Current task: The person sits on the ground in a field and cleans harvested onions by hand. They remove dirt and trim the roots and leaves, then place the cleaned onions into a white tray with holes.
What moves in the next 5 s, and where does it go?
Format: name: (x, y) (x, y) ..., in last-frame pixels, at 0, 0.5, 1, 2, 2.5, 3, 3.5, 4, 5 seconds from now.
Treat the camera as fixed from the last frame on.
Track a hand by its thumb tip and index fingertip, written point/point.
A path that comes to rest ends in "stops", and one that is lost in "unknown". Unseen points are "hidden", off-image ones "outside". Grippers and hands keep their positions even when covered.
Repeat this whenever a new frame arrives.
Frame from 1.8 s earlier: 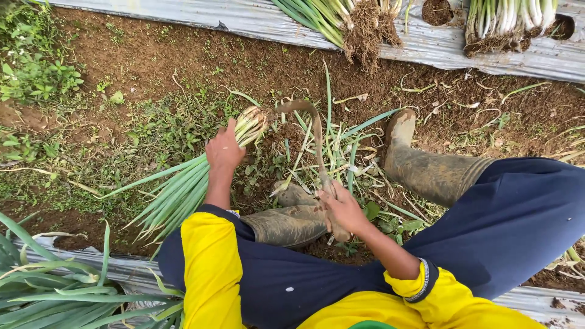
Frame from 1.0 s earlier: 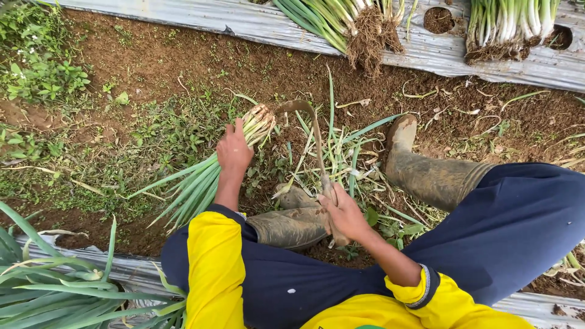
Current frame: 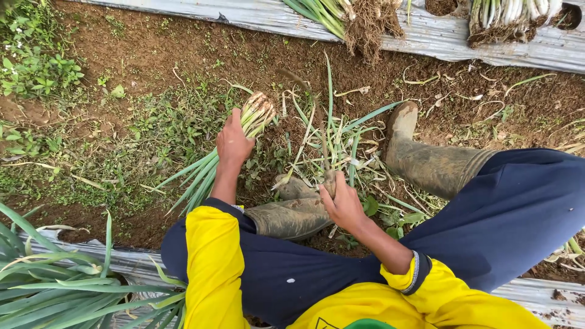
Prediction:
bunch of green onions with trimmed roots: (219, 157) (215, 160) (209, 162) (215, 158) (218, 160) (221, 159) (220, 159) (235, 155) (288, 178)
sickle with wooden handle: (325, 157) (324, 159) (318, 169) (332, 155) (318, 167) (326, 162) (355, 144) (323, 162) (345, 154)
left hand: (249, 138)/(240, 115) (248, 144)/(245, 124) (247, 148)/(249, 130) (247, 143)/(250, 125) (249, 146)/(250, 128) (246, 143)/(245, 123) (246, 142)/(244, 121) (262, 147)/(252, 119) (305, 176)/(299, 150)
right hand: (322, 187)/(331, 172) (324, 186)/(326, 191) (318, 194)/(328, 186) (325, 182)/(326, 184) (319, 189)/(322, 184) (319, 193)/(326, 183) (330, 183)/(337, 171) (315, 185)/(326, 178) (323, 171)/(336, 165)

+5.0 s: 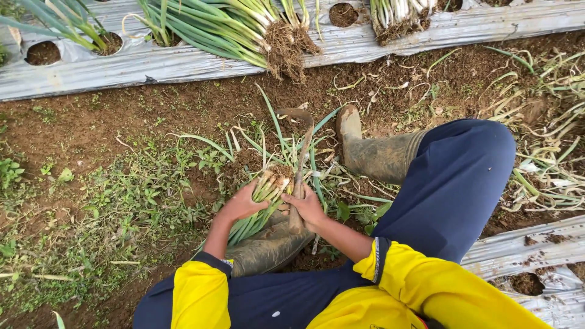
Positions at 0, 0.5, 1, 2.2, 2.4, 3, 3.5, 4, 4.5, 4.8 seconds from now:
bunch of green onions with trimmed roots: (253, 210) (262, 203) (256, 200) (177, 225) (174, 228) (175, 228) (179, 219) (183, 213) (199, 206) (195, 207)
sickle with wooden handle: (300, 172) (297, 169) (295, 166) (273, 197) (271, 197) (282, 195) (282, 187) (282, 174) (276, 186) (293, 160)
left hand: (268, 204)/(257, 181) (285, 212)/(265, 175) (271, 203)/(256, 171) (216, 201)/(211, 176) (207, 201)/(208, 179) (204, 197)/(206, 177) (213, 192)/(208, 177) (214, 188)/(205, 172) (224, 186)/(209, 168) (224, 185)/(208, 167)
right hand: (283, 194)/(297, 184) (277, 193)/(299, 183) (280, 192)/(300, 181) (279, 222)/(284, 203) (282, 221)/(287, 204) (287, 224)/(295, 213) (283, 208)/(286, 194) (282, 206)/(287, 193) (281, 215)/(287, 200) (284, 204)/(289, 187)

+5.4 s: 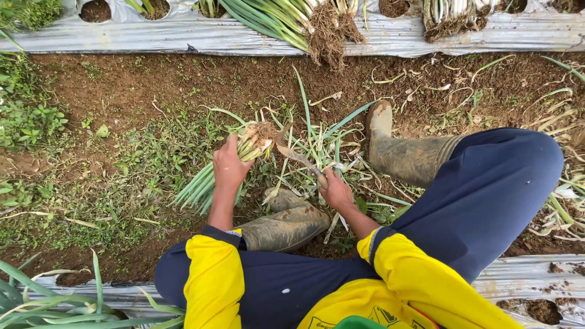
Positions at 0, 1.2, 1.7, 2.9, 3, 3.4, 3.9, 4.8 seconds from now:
bunch of green onions with trimmed roots: (224, 167) (315, 106) (322, 52) (182, 90) (184, 90) (187, 115) (181, 100) (198, 81)
sickle with wooden handle: (308, 164) (318, 181) stops
left hand: (251, 161)/(238, 136) (295, 136)/(301, 115) (280, 103)/(270, 96) (248, 115)/(237, 95) (250, 124)/(234, 101) (210, 115)/(214, 109) (223, 95)/(220, 104) (249, 84)/(212, 103)
right hand: (322, 188)/(325, 175) (322, 111)/(306, 109) (321, 84)/(307, 94) (292, 128)/(302, 129) (292, 122)/(303, 129) (308, 142)/(313, 138) (300, 137)/(285, 99) (286, 112)/(274, 95)

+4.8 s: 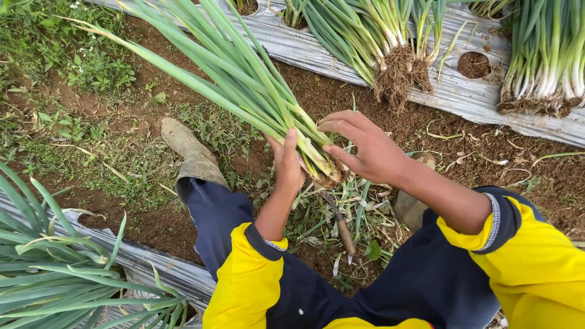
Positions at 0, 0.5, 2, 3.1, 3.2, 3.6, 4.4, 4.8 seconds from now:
bunch of green onions with trimmed roots: (256, 96) (289, 96) (259, 104) (250, 108) (252, 107) (233, 102) (278, 101) (285, 102)
left hand: (301, 114)/(262, 116) (309, 128)/(287, 126) (293, 129)/(274, 116) (281, 129)/(268, 114) (276, 128)/(269, 114) (254, 125)/(266, 112) (300, 148)/(301, 115) (301, 149)/(302, 113)
right hand: (327, 148)/(321, 127) (333, 151)/(324, 147) (351, 179)/(346, 172) (346, 189)/(344, 186) (351, 190)/(351, 187) (355, 209)/(360, 208) (335, 166)/(331, 162) (339, 166)/(333, 168)

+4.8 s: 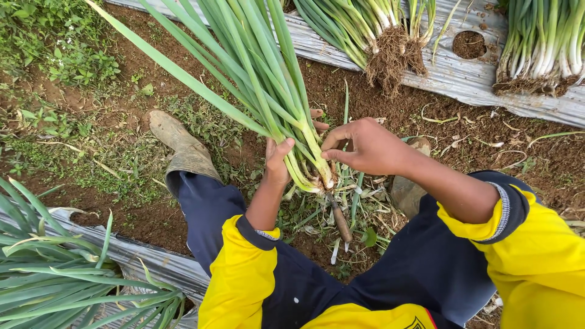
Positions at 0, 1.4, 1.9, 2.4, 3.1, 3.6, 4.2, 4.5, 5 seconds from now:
left hand: (291, 140)/(292, 102) (328, 120)/(292, 120) (321, 137)/(280, 120) (309, 140)/(287, 118) (335, 136)/(296, 111) (324, 133)/(293, 112) (312, 133)/(288, 115) (309, 129)/(297, 112) (299, 128)/(293, 110)
right hand: (331, 156)/(325, 157) (335, 127)/(335, 110) (331, 141)/(331, 138) (336, 135)/(329, 136) (337, 137)/(329, 140) (336, 130)/(329, 133) (339, 125)/(332, 123) (325, 144)/(323, 135) (320, 149)/(317, 138)

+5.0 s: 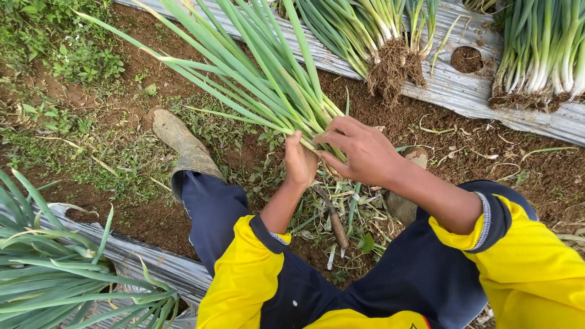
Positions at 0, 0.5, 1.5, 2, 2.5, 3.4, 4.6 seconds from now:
bunch of green onions with trimmed roots: (279, 91) (287, 94) (281, 97) (276, 95) (326, 92) (299, 104) (267, 92)
left hand: (302, 132)/(297, 114) (316, 121)/(294, 113) (282, 130)/(296, 114) (292, 123)/(276, 111) (298, 133)/(280, 107) (295, 119)/(303, 125) (310, 134)/(290, 119)
right hand: (323, 153)/(320, 142) (326, 144)/(328, 135) (318, 162)/(319, 149) (316, 157)/(324, 107) (329, 144)/(338, 103) (326, 154)/(325, 118) (327, 156)/(325, 152)

